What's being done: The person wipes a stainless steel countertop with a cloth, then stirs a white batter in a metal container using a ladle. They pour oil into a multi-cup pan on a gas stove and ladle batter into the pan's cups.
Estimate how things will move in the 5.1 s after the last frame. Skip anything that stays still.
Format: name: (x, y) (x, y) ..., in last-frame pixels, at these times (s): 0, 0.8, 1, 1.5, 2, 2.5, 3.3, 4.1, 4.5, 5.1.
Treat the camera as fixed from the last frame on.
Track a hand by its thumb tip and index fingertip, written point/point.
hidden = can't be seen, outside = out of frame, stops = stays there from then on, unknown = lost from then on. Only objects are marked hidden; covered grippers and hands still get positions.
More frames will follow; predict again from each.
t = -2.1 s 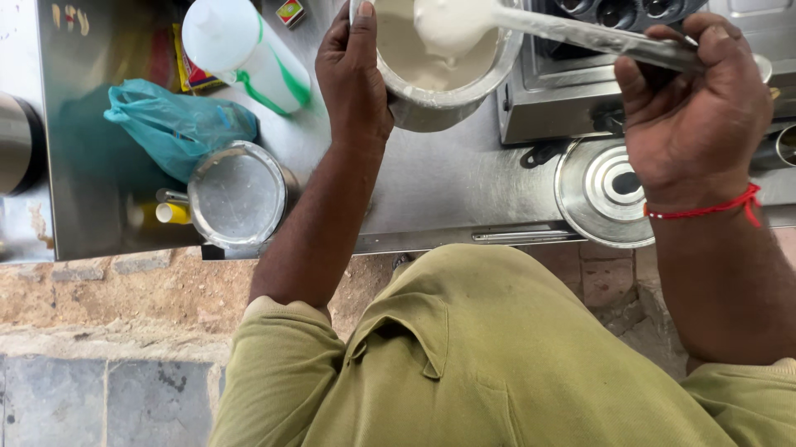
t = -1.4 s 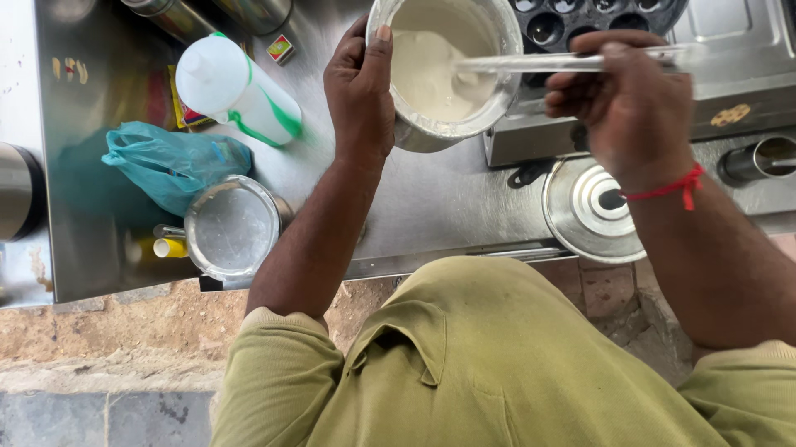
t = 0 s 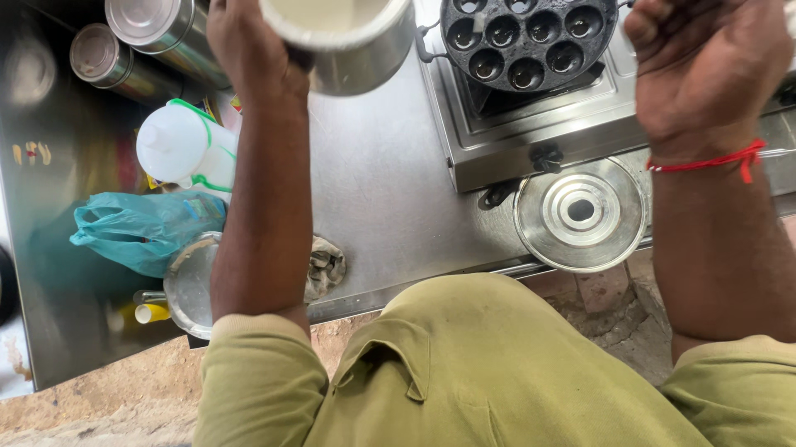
long steel ladle: hidden (627, 5) (618, 6) (577, 17) outside outside outside outside outside outside
right hand: outside/(685, 15) (696, 28)/(666, 19) (691, 31)/(661, 24) (672, 49)/(645, 31) (705, 16)/(673, 7) (672, 10)/outside (672, 19)/outside (686, 8)/outside (673, 16)/outside (676, 11)/outside

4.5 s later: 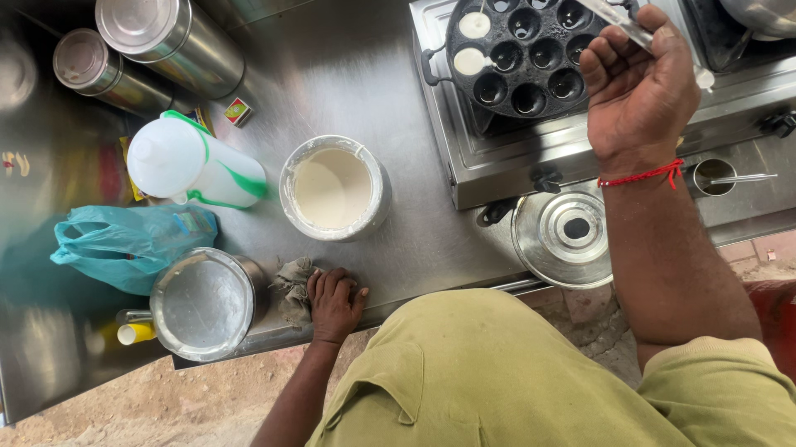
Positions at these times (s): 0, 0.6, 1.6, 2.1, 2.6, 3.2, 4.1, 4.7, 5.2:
long steel ladle: (606, 11) outside outside outside outside outside (674, 31) (695, 21) (642, 87)
right hand: (669, 30)/(644, 11) (673, 25)/(660, 2) (704, 15)/outside (694, 30)/(686, 6) (704, 33)/(697, 8) (742, 27)/(724, 3) (720, 75)/(716, 57) (764, 83)/(754, 58) (677, 140)/(673, 121)

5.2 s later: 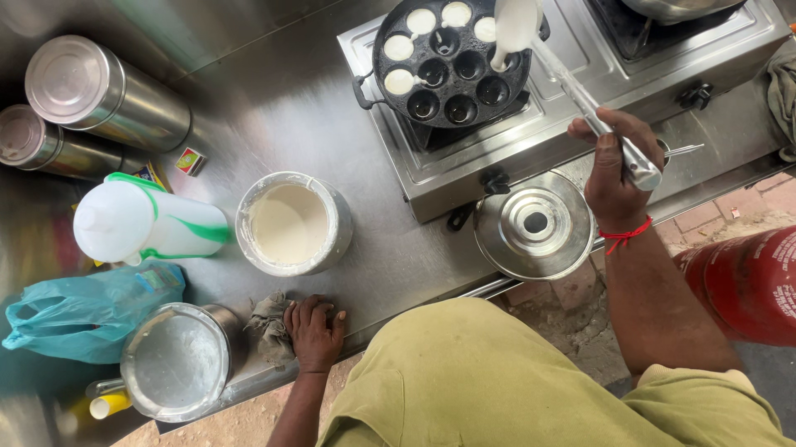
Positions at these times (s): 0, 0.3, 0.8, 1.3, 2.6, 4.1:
metal batter container: (292, 223) (292, 223) (292, 223) (292, 223) (310, 192) (272, 65)
long steel ladle: (568, 84) (584, 77) (603, 50) (584, 57) (380, 199) hidden
left hand: (342, 311)/(329, 307) (343, 311)/(329, 308) (337, 307)/(324, 303) (258, 253)/(268, 235) (279, 188)/(292, 190) (162, 43)/(175, 30)
right hand: (609, 129)/(602, 112) (624, 131)/(622, 110) (669, 102)/(658, 81) (650, 99)/(637, 81) (418, 213)/(404, 208) outside/(622, 4)

